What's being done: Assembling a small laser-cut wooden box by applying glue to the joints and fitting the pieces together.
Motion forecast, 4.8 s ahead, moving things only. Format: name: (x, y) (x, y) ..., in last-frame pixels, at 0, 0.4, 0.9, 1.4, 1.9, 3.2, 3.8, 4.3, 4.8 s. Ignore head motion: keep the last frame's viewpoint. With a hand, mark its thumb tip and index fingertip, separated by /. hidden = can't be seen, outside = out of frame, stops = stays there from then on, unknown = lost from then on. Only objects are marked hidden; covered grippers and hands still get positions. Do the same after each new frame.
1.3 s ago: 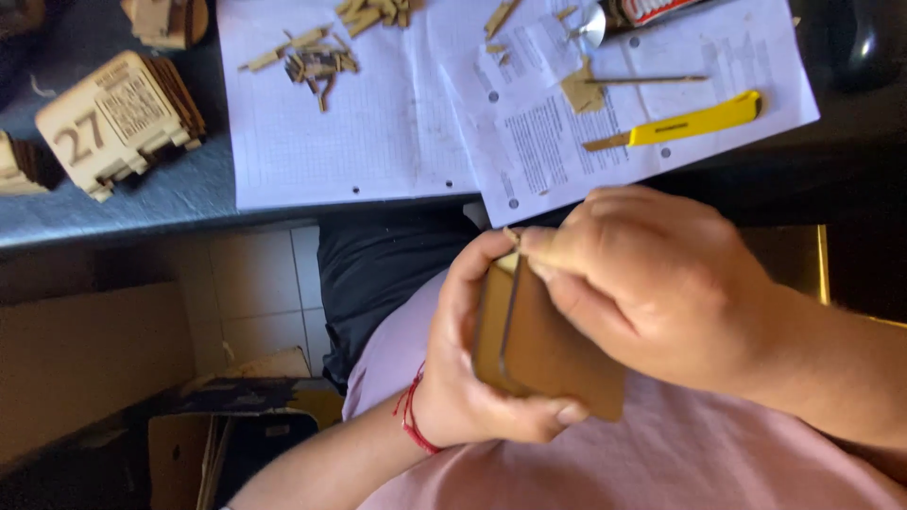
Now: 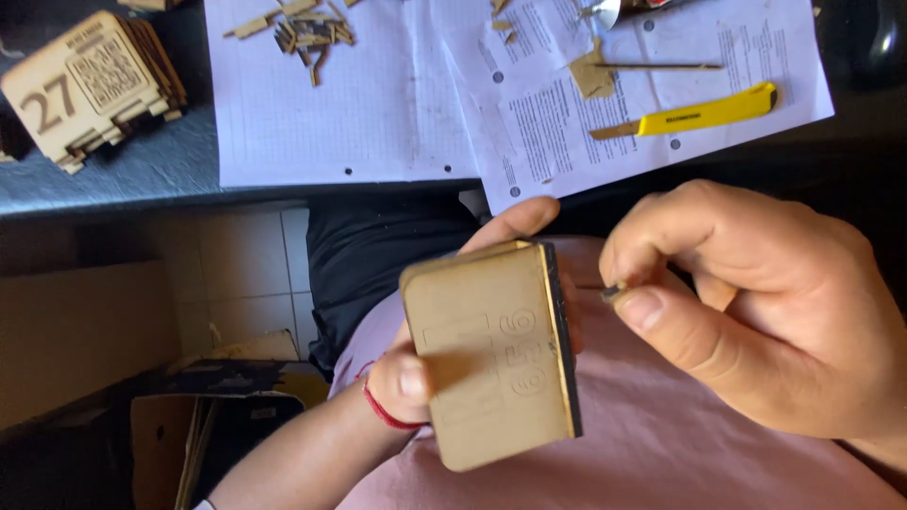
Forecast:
wooden box engraved KM 656: (490, 354) (488, 330) (494, 324) (503, 318) (502, 317) (502, 313) (501, 313) (502, 307) (504, 302)
small notched wooden scrap: (612, 293) (568, 322) (539, 336) (551, 314) (553, 315) hidden hidden (595, 325) (547, 297)
left hand: (429, 369)/(543, 202) (420, 290)/(577, 209) (431, 289)/(573, 214) (460, 286)/(568, 220) (460, 284)/(571, 216) (473, 256)/(553, 274) (452, 267)/(583, 226) (452, 260)/(582, 221) (459, 253)/(574, 215)
right hand: (629, 286)/(621, 282) (583, 293)/(570, 296) (568, 343)/(547, 336) (556, 328)/(554, 309) (561, 326)/(558, 326) (567, 305)/(551, 321) (633, 264)/(588, 261) (591, 359)/(576, 347) (572, 309)/(546, 308)

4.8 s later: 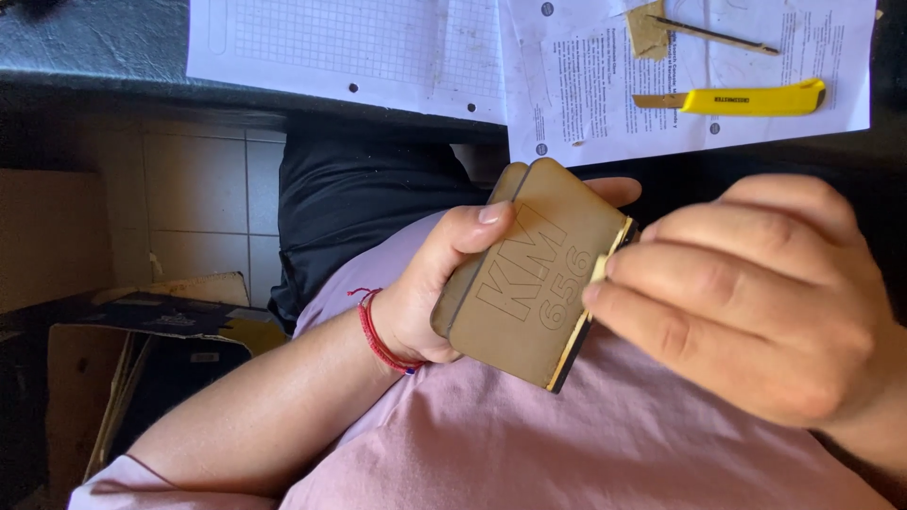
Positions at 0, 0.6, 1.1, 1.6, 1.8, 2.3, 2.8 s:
wooden box engraved KM 656: (534, 275) (537, 286) (537, 277) (539, 279) (535, 272) (573, 251) (642, 203)
small notched wooden scrap: (598, 275) (595, 299) (616, 248) (589, 306) (603, 243) hidden hidden
left hand: (501, 210)/(624, 189) (517, 218)/(618, 205) (520, 220)/(614, 213) (526, 228)/(609, 209) (518, 215)/(598, 203) (583, 300)/(525, 116) (660, 351)/(587, 47)
right hand: (630, 293)/(591, 288) (624, 350)/(591, 328) (641, 304)/(612, 273) (599, 380)/(584, 357) (644, 212)/(713, 216) outside (687, 244)/outside

